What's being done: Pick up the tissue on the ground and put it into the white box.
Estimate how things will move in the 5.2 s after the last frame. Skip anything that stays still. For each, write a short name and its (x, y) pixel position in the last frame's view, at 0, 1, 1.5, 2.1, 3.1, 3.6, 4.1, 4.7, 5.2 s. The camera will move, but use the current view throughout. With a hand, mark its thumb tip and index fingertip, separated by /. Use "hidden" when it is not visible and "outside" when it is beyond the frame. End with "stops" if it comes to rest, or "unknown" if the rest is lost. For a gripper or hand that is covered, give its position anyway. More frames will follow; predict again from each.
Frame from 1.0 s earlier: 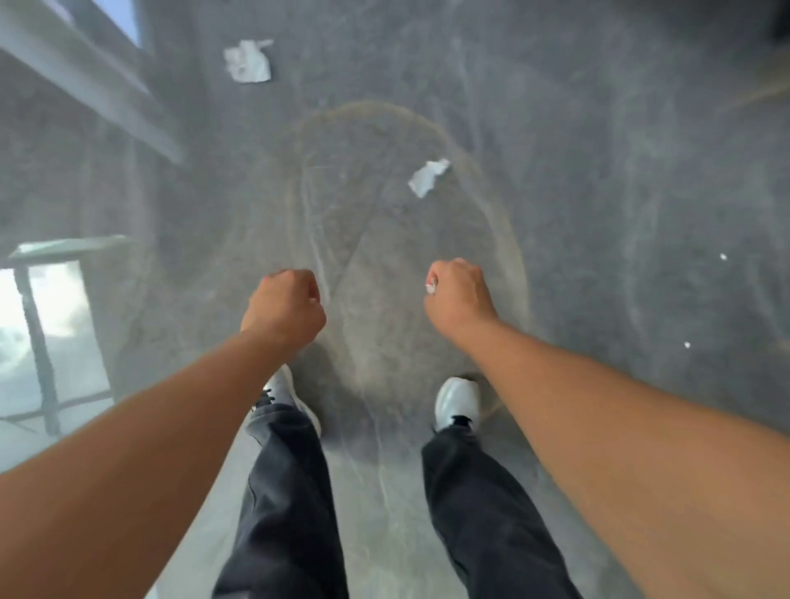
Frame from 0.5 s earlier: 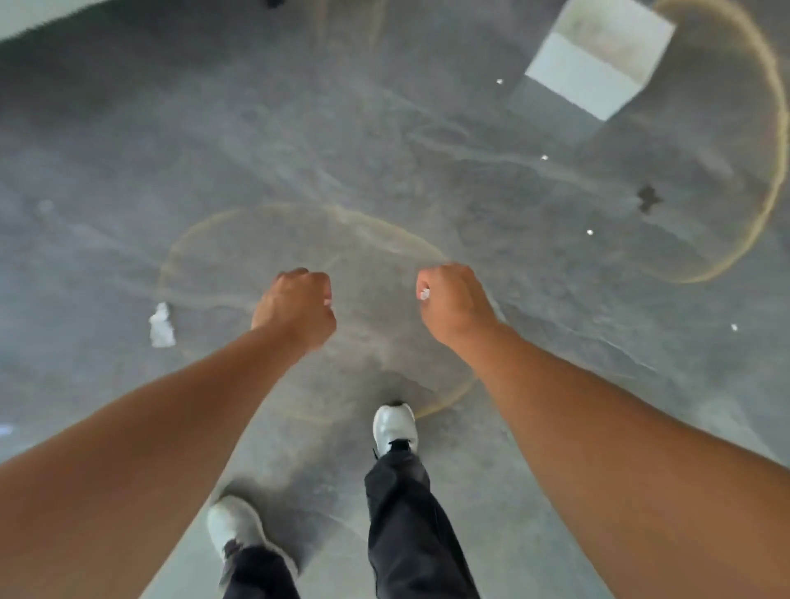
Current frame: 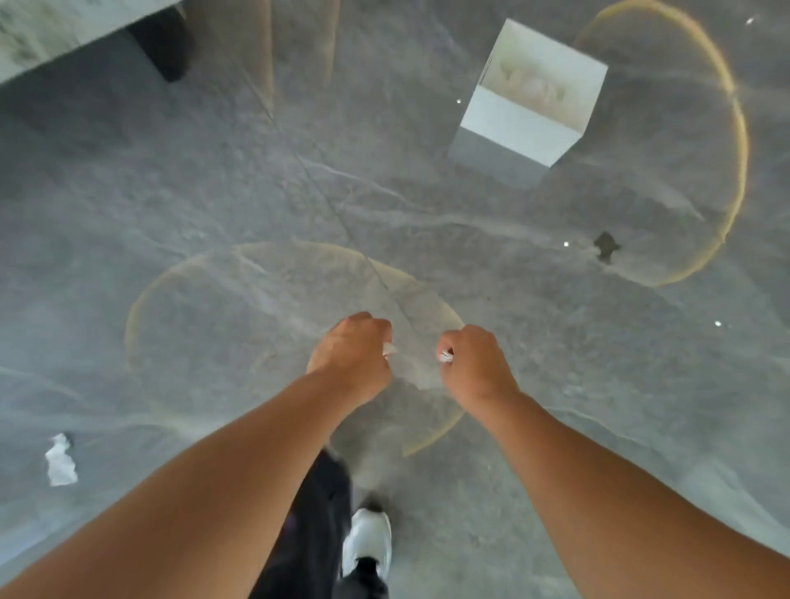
small wadded white tissue: (388, 351) (535, 78) hidden hidden hidden hidden hidden hidden hidden
small wadded white tissue: (446, 357) (556, 89) hidden hidden hidden hidden hidden hidden hidden
narrow crumpled white tissue: (61, 461) (61, 461) (61, 461) (61, 461) (61, 461) (61, 461) (65, 446) outside outside
left hand: (375, 351)/(389, 341) (537, 81)/(532, 77) (500, 95)/(500, 93) (311, 181)/(312, 175) outside outside outside outside outside
right hand: (458, 360)/(442, 357) (555, 89)/(556, 87) (537, 89)/(537, 89) (362, 141)/(361, 137) outside (9, 504)/(19, 477) (47, 494)/(50, 481) outside outside

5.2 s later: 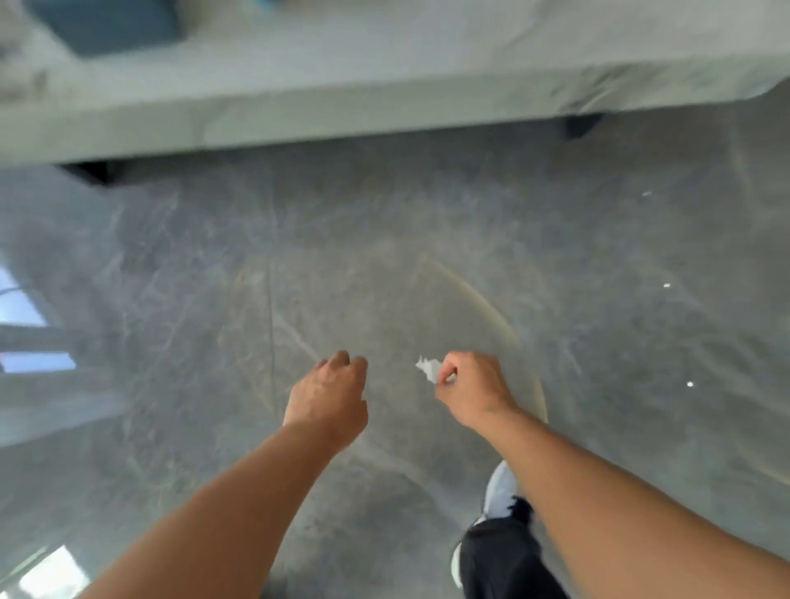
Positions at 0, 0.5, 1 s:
large crumpled white tissue: (392, 437) outside outside
narrow crumpled white tissue: (432, 369) outside outside
left hand: (359, 387)/(360, 378) outside outside
right hand: (444, 381)/(440, 380) outside outside

